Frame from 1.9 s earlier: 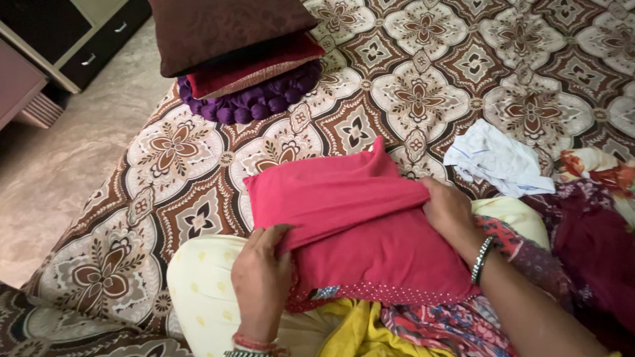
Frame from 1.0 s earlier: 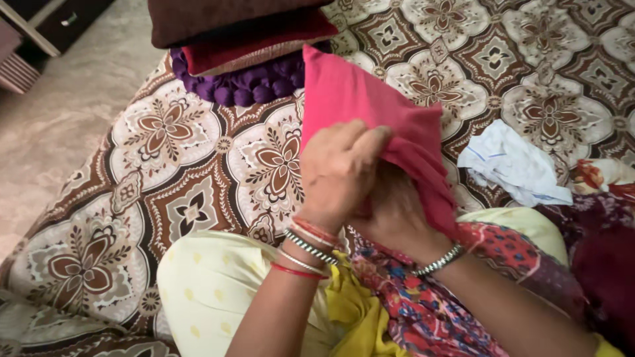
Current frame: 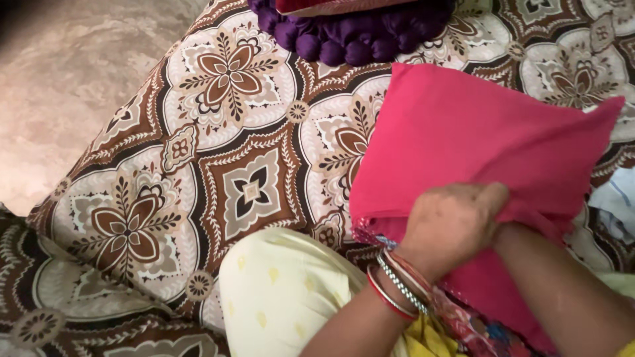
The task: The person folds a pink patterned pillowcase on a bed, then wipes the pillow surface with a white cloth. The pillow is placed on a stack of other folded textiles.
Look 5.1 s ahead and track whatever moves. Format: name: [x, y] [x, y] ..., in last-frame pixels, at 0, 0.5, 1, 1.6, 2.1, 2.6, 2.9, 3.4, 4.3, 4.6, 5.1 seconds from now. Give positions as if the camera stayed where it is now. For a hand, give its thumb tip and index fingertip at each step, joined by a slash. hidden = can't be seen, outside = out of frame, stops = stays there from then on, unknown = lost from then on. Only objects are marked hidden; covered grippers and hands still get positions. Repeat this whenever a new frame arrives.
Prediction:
pillow in pink patterned pillowcase: [481, 178] [484, 172] [486, 159] [489, 166] [492, 182] [476, 128] [481, 129] [489, 133] [470, 129] [560, 124] [577, 258]
left hand: [495, 219]/[488, 207] [446, 196]/[451, 162] [398, 164]/[393, 117] [394, 161]/[382, 127] [388, 170]/[384, 136] [408, 221]/[405, 167] [410, 216]/[410, 159] [387, 190]/[387, 158] [366, 183]/[368, 182] [380, 117]/[379, 139] [469, 173]/[482, 208]
right hand: [423, 203]/[428, 197] [428, 199]/[434, 192] [468, 120]/[474, 114] [481, 110]/[489, 103] [537, 135]/[546, 126] [516, 103]/[524, 92] [534, 144]/[543, 132] [531, 171]/[546, 160] [550, 203]/[563, 190] outside outside

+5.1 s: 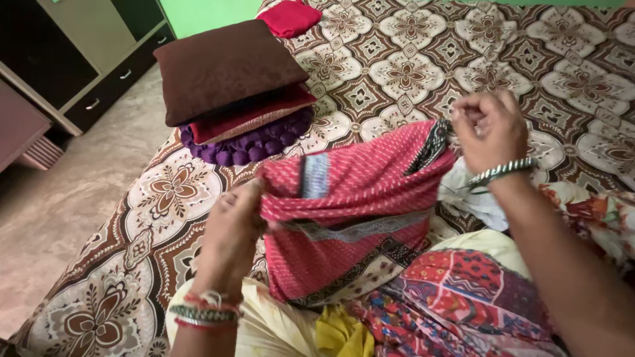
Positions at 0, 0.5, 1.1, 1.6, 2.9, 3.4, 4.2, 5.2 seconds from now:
pillow in pink patterned pillowcase: [352, 213] [368, 211] [369, 216] [381, 211] [343, 198] [340, 199] [340, 156] [355, 270]
left hand: [260, 179]/[274, 194] [286, 218]/[284, 207] [266, 208]/[280, 207] [284, 219]/[292, 219] [227, 164]/[226, 164] [213, 154]/[231, 151] [158, 88]/[181, 108] [264, 212]/[252, 231]
right hand: [458, 112]/[460, 104] [332, 253]/[322, 247] [397, 241]/[406, 235] [508, 147]/[498, 142] [455, 165]/[447, 154] [458, 160]/[451, 159] [520, 82]/[503, 87] [383, 199]/[391, 194]

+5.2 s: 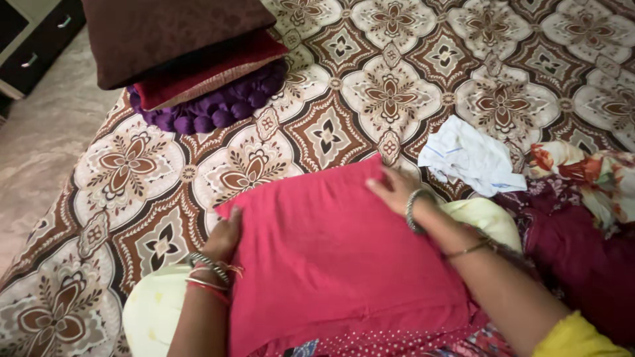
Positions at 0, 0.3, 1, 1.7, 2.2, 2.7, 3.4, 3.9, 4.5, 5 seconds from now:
pillow in pink patterned pillowcase: [342, 260] [335, 217] [332, 188] [317, 178] [316, 195] [315, 202] [326, 216] [325, 210] [341, 202] [335, 188]
left hand: [240, 205]/[230, 226] [214, 180]/[215, 174] [165, 186]/[190, 195] [134, 166]/[190, 174] [328, 213]/[320, 186] [315, 148]/[310, 127] [267, 127]/[259, 138] [223, 149]/[243, 165] [148, 151]/[170, 171] [80, 140]/[108, 158]
right hand: [368, 185]/[376, 177] [394, 144]/[396, 127] [456, 132]/[438, 132] [498, 71]/[465, 123] [331, 211]/[321, 186] [319, 149]/[316, 128] [351, 120]/[356, 127] [396, 123]/[384, 128] [524, 89]/[515, 95] [559, 26]/[546, 53]

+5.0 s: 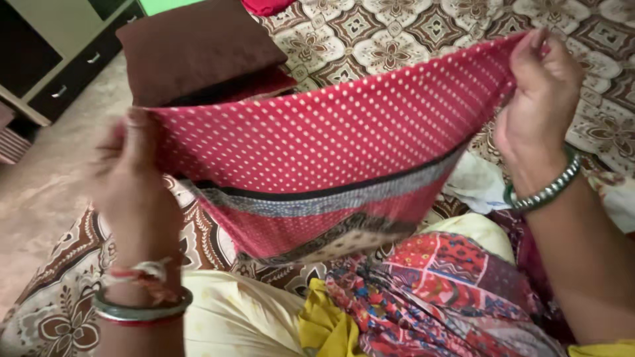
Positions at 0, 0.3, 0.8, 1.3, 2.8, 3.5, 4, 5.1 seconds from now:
pillow in pink patterned pillowcase: [332, 164] [334, 167] [359, 195] [364, 192] [318, 132] [338, 185] [334, 186] [311, 180]
left hand: [130, 104]/[150, 121] [168, 101]/[188, 114] [229, 189]/[241, 193] [240, 195]/[249, 184] [306, 179]/[287, 165] [282, 204]/[272, 197] [269, 194]/[261, 195] [316, 138]/[307, 119]
right hand: [527, 39]/[516, 61] [504, 47]/[492, 58] [516, 120]/[501, 143] [521, 122]/[506, 140] [343, 169]/[371, 153] [313, 228]/[306, 203] [391, 156]/[402, 156] [320, 136]/[315, 121]

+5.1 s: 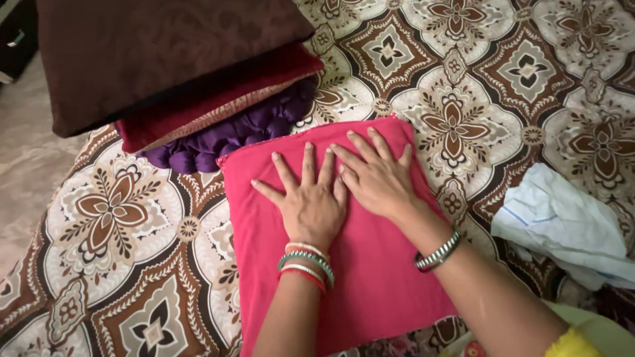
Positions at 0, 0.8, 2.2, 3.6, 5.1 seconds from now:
pillow in pink patterned pillowcase: [335, 238] [342, 241] [348, 250] [381, 308] [367, 325]
left hand: [342, 181]/[328, 150] [325, 166]/[316, 159] [237, 194]/[240, 195] [82, 329]/[101, 329] outside
right hand: [346, 172]/[337, 147] [345, 158]/[344, 150] [398, 158]/[419, 133] outside outside/[532, 248]

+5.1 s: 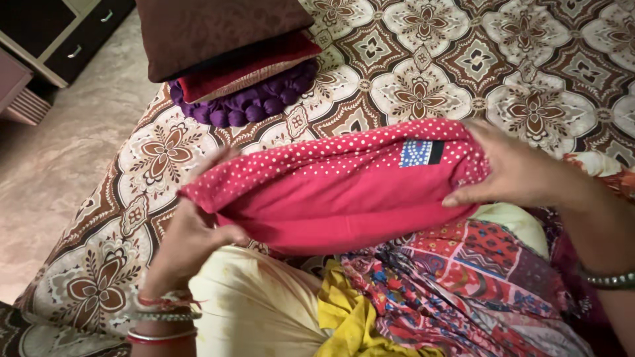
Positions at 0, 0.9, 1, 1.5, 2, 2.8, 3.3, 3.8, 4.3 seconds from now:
pillow in pink patterned pillowcase: [337, 188] [351, 178] [351, 178] [348, 158] [340, 169] [341, 161] [349, 167] [353, 174] [353, 175]
left hand: [247, 206]/[233, 166] [304, 166]/[292, 137] [326, 155]/[315, 130] [323, 143]/[316, 119] [341, 133]/[333, 111] [340, 146]/[335, 117] [333, 172]/[309, 144] [315, 191]/[274, 181] [303, 182]/[295, 185]
right hand: [448, 201]/[442, 133] [443, 133]/[434, 109] [421, 105]/[413, 79] [329, 150]/[326, 133] [362, 114]/[369, 96] [348, 136]/[346, 110] [386, 162]/[406, 138] [402, 174]/[431, 155] [408, 165]/[418, 165]

